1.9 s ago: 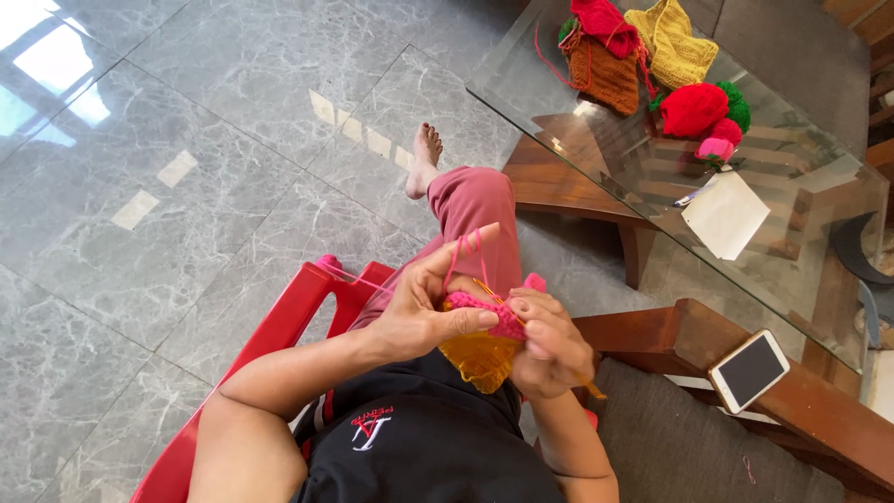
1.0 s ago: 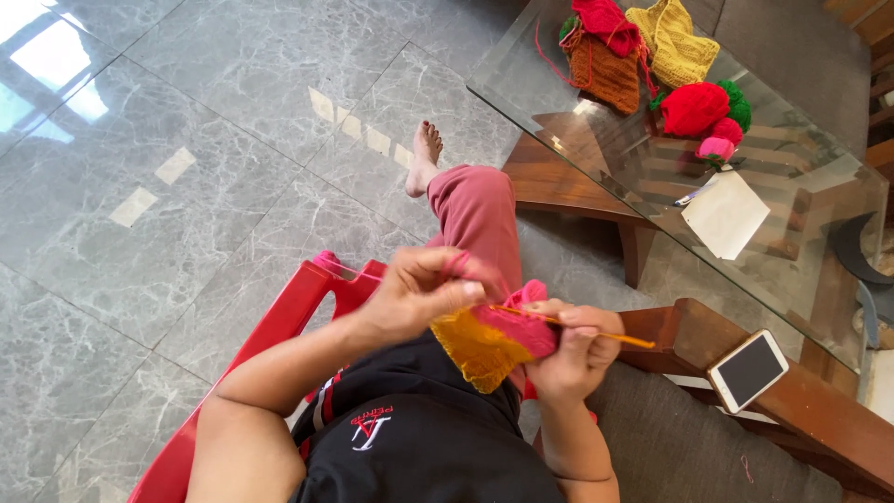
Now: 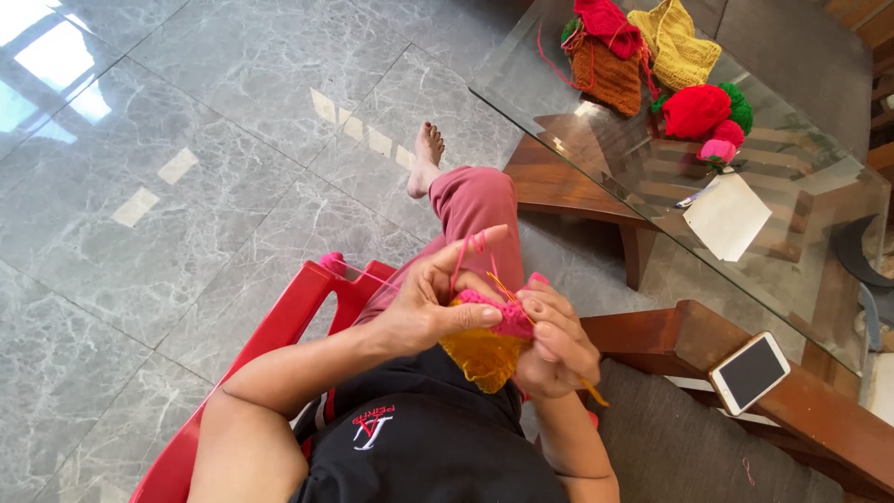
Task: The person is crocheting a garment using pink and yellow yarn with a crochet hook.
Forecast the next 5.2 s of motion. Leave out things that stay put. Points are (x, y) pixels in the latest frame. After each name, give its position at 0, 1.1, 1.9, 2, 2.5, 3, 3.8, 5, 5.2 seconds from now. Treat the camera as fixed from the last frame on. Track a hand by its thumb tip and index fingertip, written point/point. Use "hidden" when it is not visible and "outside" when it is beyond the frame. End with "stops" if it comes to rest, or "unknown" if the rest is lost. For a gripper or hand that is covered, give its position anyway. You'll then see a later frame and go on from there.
orange crochet hook: (545, 335) (576, 347) (542, 322) (546, 318) (574, 321) (551, 331) (581, 326) (572, 346) (548, 331)
left hand: (501, 320)/(502, 230) (479, 318)/(508, 268) (499, 329)/(504, 259) (501, 326)/(508, 259) (482, 346)/(509, 216) (501, 317)/(506, 229) (489, 308)/(503, 243) (485, 290)/(485, 263) (495, 309)/(493, 277)
right hand: (544, 355)/(536, 331) (587, 361)/(558, 342) (550, 327)/(534, 317) (565, 324)/(542, 313) (595, 325)/(569, 315) (553, 335)/(547, 321) (602, 330)/(580, 321) (590, 357)/(569, 338) (552, 337)/(542, 322)

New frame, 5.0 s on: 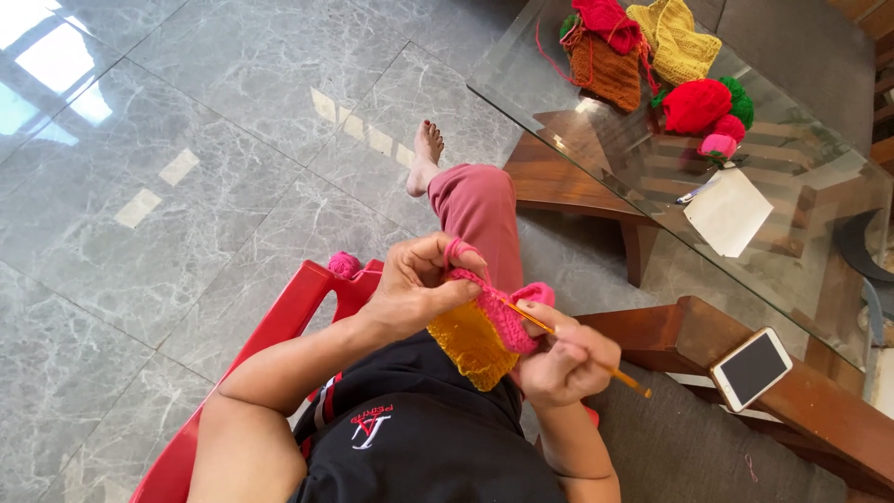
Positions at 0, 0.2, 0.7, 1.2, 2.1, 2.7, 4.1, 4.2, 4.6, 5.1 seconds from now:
orange crochet hook: (570, 344) (546, 329) (571, 321) (536, 337) (582, 336) (520, 329) (559, 365) (559, 364) (567, 353) (579, 319)
left hand: (483, 289)/(482, 261) (493, 308)/(491, 275) (464, 279)/(460, 296) (507, 317)/(480, 216) (491, 304)/(493, 228) (503, 329)/(496, 235) (481, 321)/(508, 249) (474, 319)/(509, 259) (470, 319)/(503, 261) (491, 317)/(503, 245)
right hand: (587, 355)/(567, 336) (550, 335)/(540, 320) (596, 321)/(569, 316) (545, 351)/(524, 331) (596, 343)/(575, 331) (510, 333)/(514, 330) (560, 370)/(553, 352) (557, 372)/(549, 354) (572, 353)/(552, 344) (595, 325)/(569, 319)

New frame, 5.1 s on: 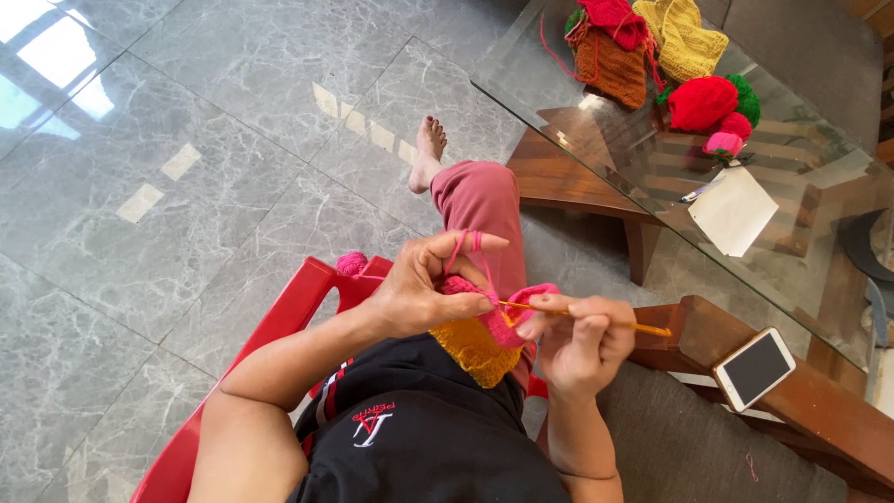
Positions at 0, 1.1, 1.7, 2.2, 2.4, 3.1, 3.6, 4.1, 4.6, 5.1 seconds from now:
orange crochet hook: (584, 317) (569, 338) (537, 311) (585, 304) (565, 311) (565, 307) (581, 317) (531, 344) (556, 348) (556, 322)
left hand: (496, 315)/(508, 243) (477, 311)/(503, 248) (508, 330)/(507, 242) (480, 266)/(453, 270) (488, 307)/(507, 223) (499, 305)/(492, 210) (496, 304)/(494, 214) (491, 275)/(484, 219) (491, 291)/(481, 202) (500, 297)/(493, 226)
right hand: (601, 324)/(574, 317) (579, 357)/(556, 338) (543, 321)/(531, 307) (615, 307)/(592, 299) (593, 314)/(570, 307) (597, 313)/(574, 304) (611, 325)/(586, 314) (514, 339)/(518, 323) (559, 368)/(551, 335) (575, 337)/(558, 318)

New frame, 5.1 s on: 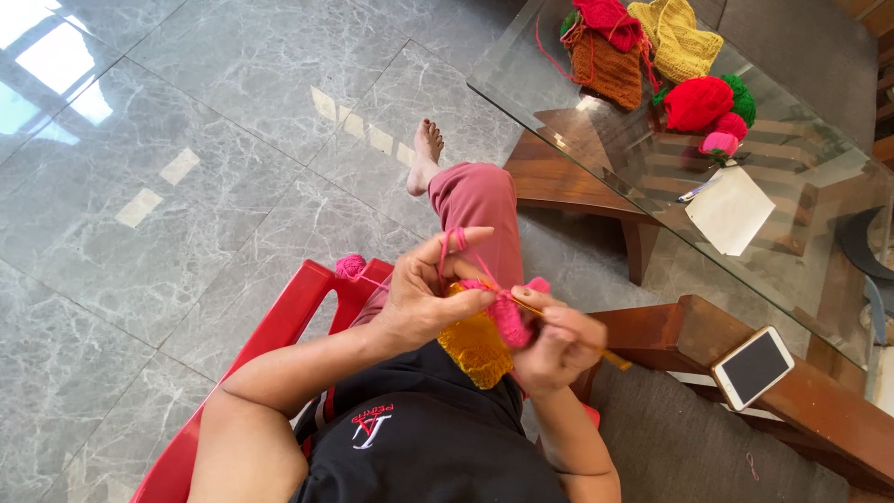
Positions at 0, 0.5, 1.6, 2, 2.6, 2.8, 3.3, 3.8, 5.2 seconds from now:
orange crochet hook: (553, 323) (511, 316) (545, 302) (565, 306) (524, 328) (529, 326) (559, 343) (551, 348) (557, 354)
left hand: (497, 299)/(490, 227) (504, 307)/(493, 224) (502, 308)/(506, 253) (449, 257)/(446, 294) (500, 313)/(454, 202) (494, 312)/(467, 198) (481, 295)/(455, 183) (486, 301)/(465, 189) (486, 312)/(487, 204)
right hand: (573, 338)/(555, 318) (500, 313)/(502, 310) (565, 307)/(544, 299) (595, 307)/(567, 303) (506, 325)/(509, 312) (529, 342)/(522, 321) (568, 358)/(551, 332) (555, 366)/(545, 341) (563, 367)/(552, 350)

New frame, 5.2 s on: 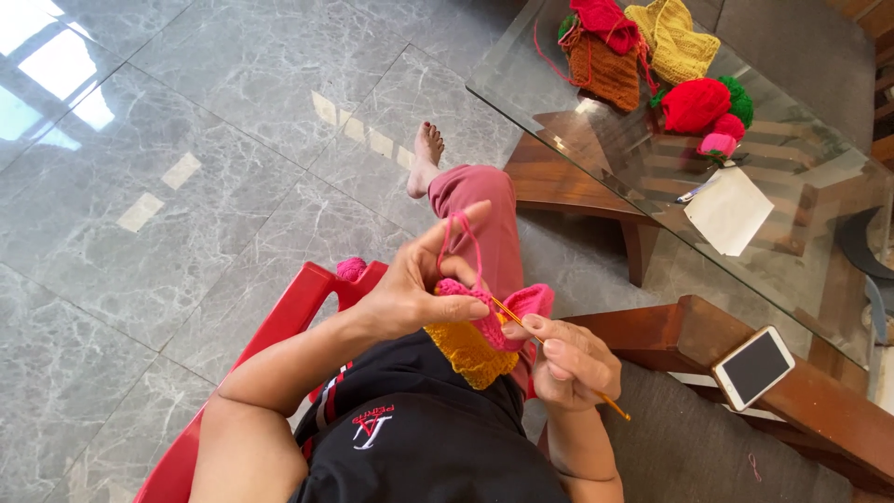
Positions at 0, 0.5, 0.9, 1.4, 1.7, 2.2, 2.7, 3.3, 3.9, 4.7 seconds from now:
orange crochet hook: (556, 352) (559, 350) (543, 355) (564, 335) (566, 315) (552, 340) (543, 366) (565, 297) (560, 295) (556, 341)
left hand: (485, 311)/(486, 205) (467, 320)/(500, 236) (461, 307)/(488, 227) (481, 318)/(477, 199) (485, 320)/(488, 209) (466, 314)/(499, 239) (456, 324)/(512, 273) (487, 309)/(486, 221) (483, 295)/(490, 222) (459, 304)/(491, 253)
right hand: (562, 365)/(551, 348) (559, 369)/(541, 348) (539, 374)/(530, 355) (580, 352)/(556, 333) (585, 320)/(562, 313) (558, 361)/(541, 343) (540, 370)/(535, 373) (591, 296)/(568, 296) (589, 297)/(568, 292) (563, 356)/(548, 344)

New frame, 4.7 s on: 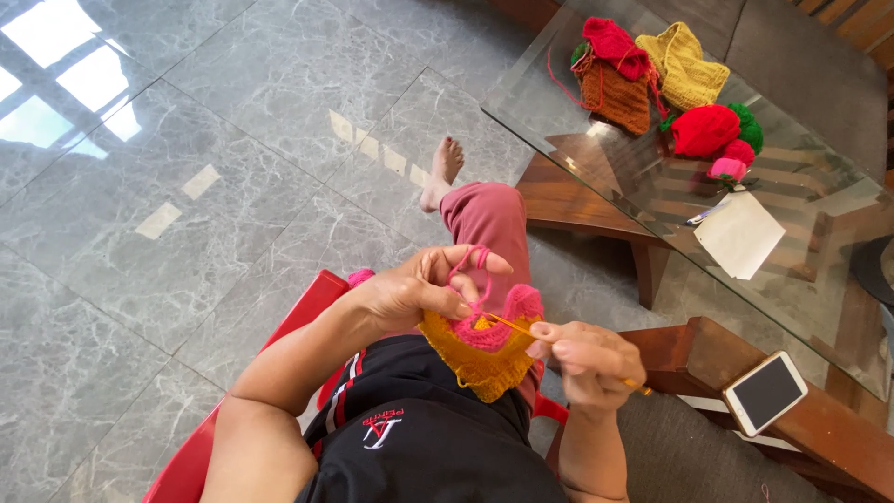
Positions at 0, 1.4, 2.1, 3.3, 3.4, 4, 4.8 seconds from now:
orange crochet hook: (562, 351) (559, 330) (581, 334) (569, 335) (577, 328) (544, 364) (585, 351)
pink and yellow crochet garment: (483, 345) (500, 345) (502, 343) (500, 340) (501, 339) (488, 341) (502, 346)
left hand: (468, 313)/(500, 265) (503, 323)/(479, 209) (498, 305)/(483, 208) (486, 290)/(484, 232) (493, 292)/(488, 229) (485, 293)/(496, 241) (463, 276)/(459, 293)
right hand: (568, 365)/(554, 354) (571, 337)/(561, 326) (598, 339)/(574, 330) (591, 345)/(568, 330) (600, 337)/(576, 327) (547, 374)/(539, 361) (601, 355)/(592, 349)

